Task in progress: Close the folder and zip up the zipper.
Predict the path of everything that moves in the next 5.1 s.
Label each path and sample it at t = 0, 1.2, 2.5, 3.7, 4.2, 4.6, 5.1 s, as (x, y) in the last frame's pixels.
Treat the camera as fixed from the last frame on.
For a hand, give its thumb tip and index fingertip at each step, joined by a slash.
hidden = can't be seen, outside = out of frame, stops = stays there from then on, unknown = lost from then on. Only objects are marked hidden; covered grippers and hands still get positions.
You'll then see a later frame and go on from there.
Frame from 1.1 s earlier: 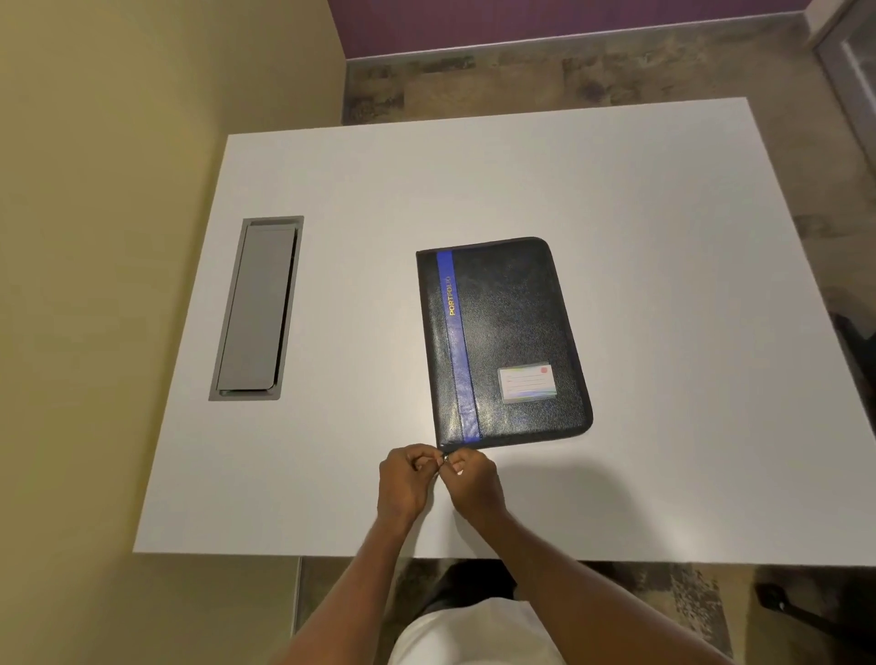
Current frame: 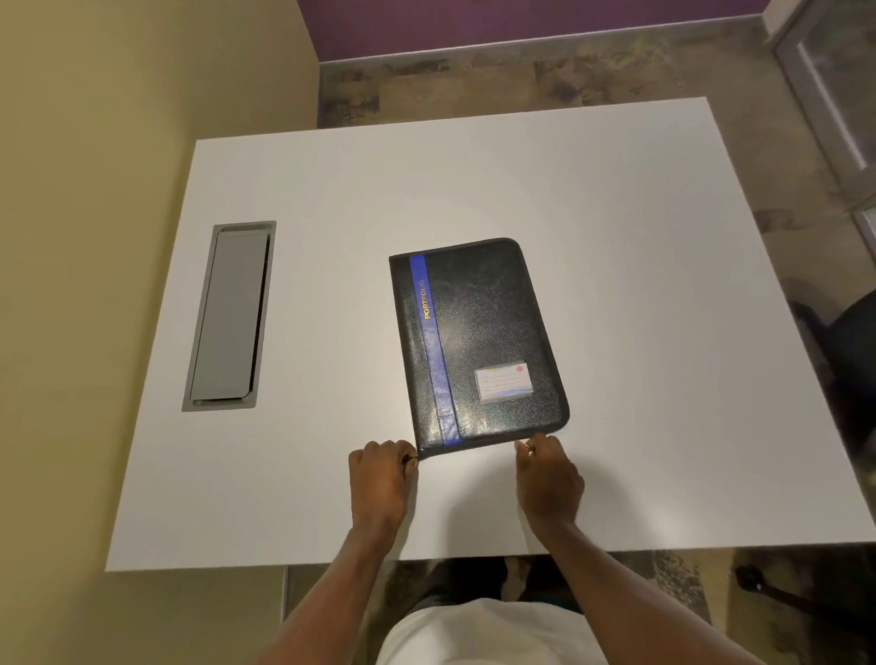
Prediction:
left hand: (404, 462)/(412, 463) (518, 448)/(564, 396) (545, 422)/(551, 417) (479, 245)/(465, 243) (483, 248)/(471, 243) (489, 249)/(481, 245) (487, 247)/(482, 246)
right hand: (524, 445)/(532, 453) (579, 427)/(578, 436) (529, 246)/(534, 250) (526, 239)/(528, 240) (485, 230)/(486, 230) (449, 234)/(448, 233) (421, 239)/(421, 239)

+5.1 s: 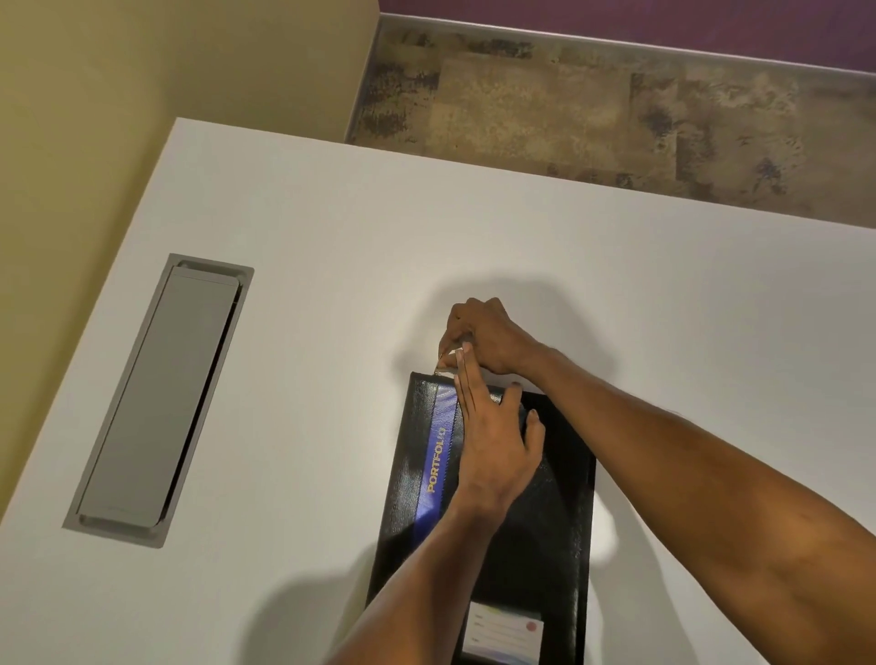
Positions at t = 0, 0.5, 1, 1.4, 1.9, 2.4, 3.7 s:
black zippered portfolio folder with blue stripe: (490, 532) (487, 537) (489, 566) (483, 574) (484, 565) (451, 487) (373, 361)
left hand: (534, 408)/(526, 397) (488, 421)/(487, 376) (444, 477)/(431, 421) (408, 573)/(364, 512) (423, 588)/(393, 566) (368, 514)/(364, 481) (327, 414)/(306, 389)
right hand: (444, 356)/(444, 357) (463, 349)/(458, 343) (518, 457)/(540, 413) (534, 586)/(584, 551) (536, 617)/(576, 591) (505, 538)/(545, 512) (414, 436)/(450, 389)

